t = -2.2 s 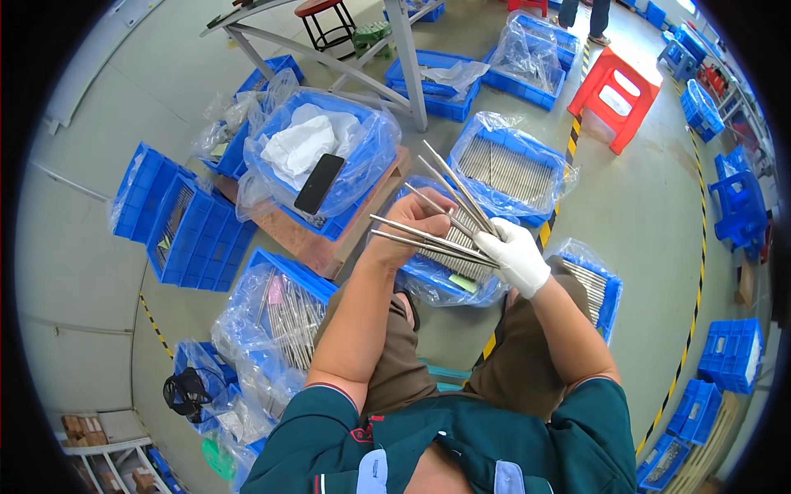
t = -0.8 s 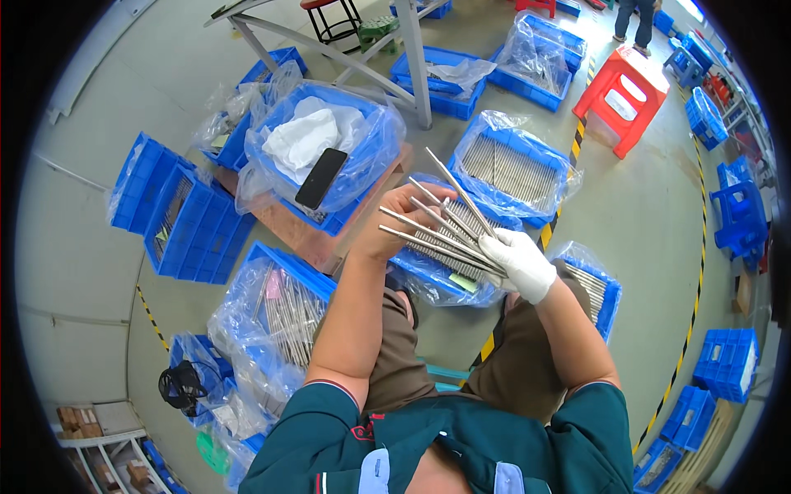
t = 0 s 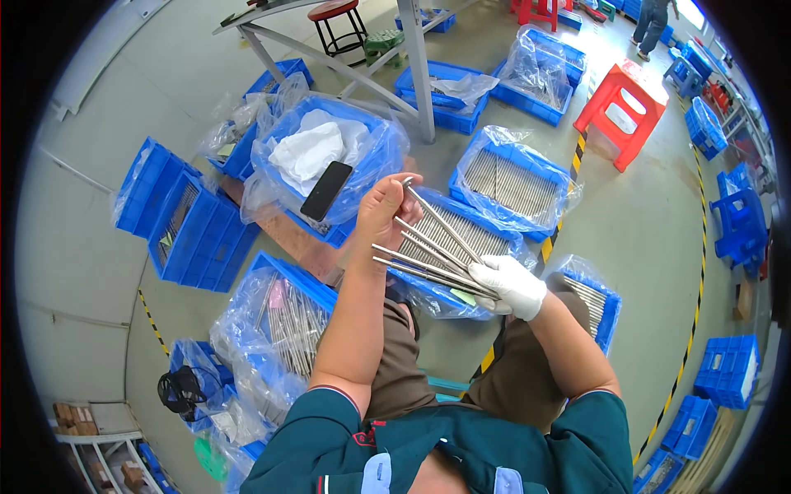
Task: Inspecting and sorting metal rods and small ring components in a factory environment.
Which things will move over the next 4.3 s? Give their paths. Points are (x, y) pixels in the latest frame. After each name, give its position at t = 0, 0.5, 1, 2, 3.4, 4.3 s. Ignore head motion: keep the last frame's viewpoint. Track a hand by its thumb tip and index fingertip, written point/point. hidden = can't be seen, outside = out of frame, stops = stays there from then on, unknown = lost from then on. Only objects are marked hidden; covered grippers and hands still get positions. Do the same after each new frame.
bundle of metal rods: (447, 256) (456, 255) (456, 241) (542, 221) (493, 211) (481, 216)
small metal ring: (407, 182) (454, 213) (393, 179) hidden (403, 184) (422, 191)
left hand: (395, 183)/(418, 177) (444, 217)/(466, 210) (377, 176)/(402, 175) (475, 219)/(507, 220) (391, 177)/(409, 190) (413, 189)/(428, 190)
right hand: (472, 265)/(474, 284) (479, 256)/(477, 280) (482, 261)/(473, 284) (522, 208)/(521, 218) (501, 237)/(498, 252) (492, 245)/(491, 249)

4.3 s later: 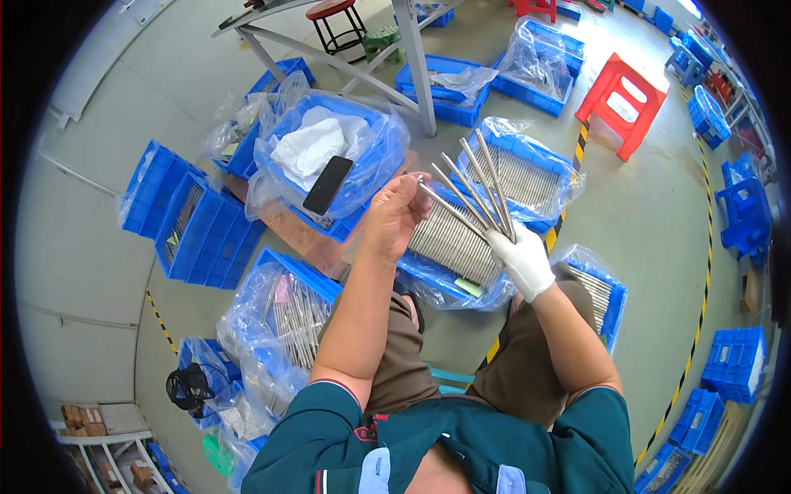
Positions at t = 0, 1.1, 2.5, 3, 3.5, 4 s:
bundle of metal rods: (480, 204) (463, 221) (457, 229) (464, 225) (453, 241) (455, 240)
small metal ring: (419, 180) (409, 175) (406, 178) (454, 209) (406, 178) (446, 213)
left hand: (410, 179)/(425, 179) (396, 174)/(415, 175) (399, 179)/(410, 175) (451, 214)/(457, 207) (398, 179)/(416, 182) (437, 211)/(446, 206)
right hand: (491, 233)/(490, 237) (477, 245)/(474, 237) (475, 243)/(474, 249) (479, 240)/(475, 247) (472, 256)/(476, 269) (471, 253)/(475, 264)

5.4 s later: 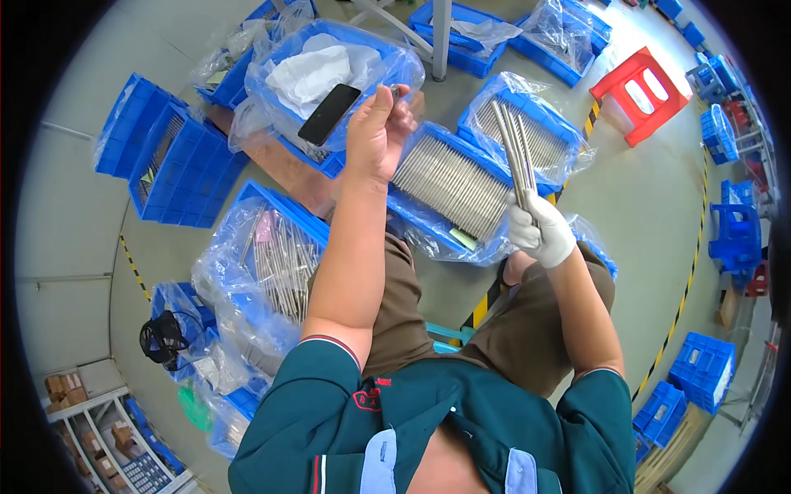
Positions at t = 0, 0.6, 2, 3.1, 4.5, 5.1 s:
bundle of metal rods: (519, 163) (451, 205) hidden hidden hidden hidden
bundle of metal rods: hidden hidden hidden hidden (542, 81) (513, 147)
small metal ring: (394, 93) hidden (510, 184) (494, 161) hidden hidden
left hand: (380, 88)/(406, 91) (503, 179)/(513, 184) (503, 182)/(516, 186) (487, 146)/(497, 174) (460, 124)/(475, 140) (411, 105)/(433, 112)
right hand: (530, 190)/(512, 199) (438, 215)/(435, 213) (448, 177)/(452, 179) (535, 164)/(542, 168) (544, 104)/(542, 115) (512, 178)/(513, 185)

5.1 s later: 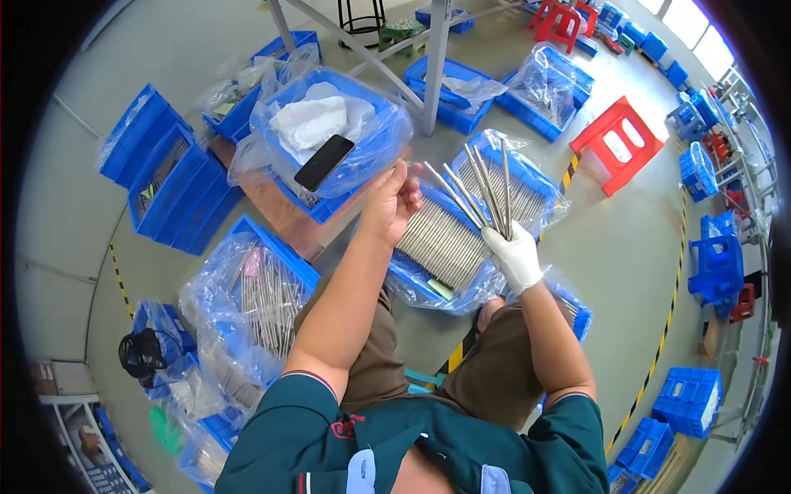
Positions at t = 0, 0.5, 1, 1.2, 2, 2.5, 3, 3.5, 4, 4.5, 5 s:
bundle of metal rods: (487, 201) (487, 206) (494, 200) (489, 199) (476, 211) (473, 211) (465, 214) (460, 221) (463, 220) (459, 222) (458, 231)
small metal ring: hidden (438, 178) (440, 178) (460, 199) (442, 183) (461, 205) (423, 168) (420, 167) (435, 187) (412, 165) (429, 179)
left hand: (398, 161)/(417, 169) (431, 172)/(444, 178) (437, 180)/(448, 179) (458, 202)/(464, 197) (442, 185)/(449, 182) (459, 215)/(465, 202) (413, 166)/(432, 169) (409, 163)/(427, 168) (429, 189)/(440, 182) (401, 162)/(421, 162) (422, 179)/(437, 177)
right hand: (485, 230)/(486, 236) (490, 235)/(490, 238) (496, 225)/(500, 224) (492, 223)/(495, 223) (481, 235)/(480, 231) (478, 235)/(474, 232) (477, 235)/(473, 246) (474, 240)/(471, 253) (474, 241)/(469, 250) (474, 242)/(471, 256) (476, 237)/(474, 256)

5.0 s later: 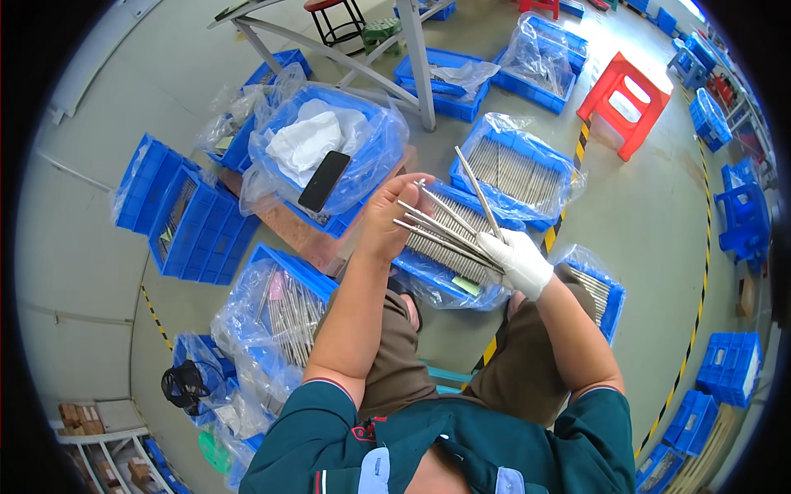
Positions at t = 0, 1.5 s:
bundle of metal rods: (461, 232) (447, 256)
right hand: (480, 235)/(483, 254) (466, 263)/(473, 285)

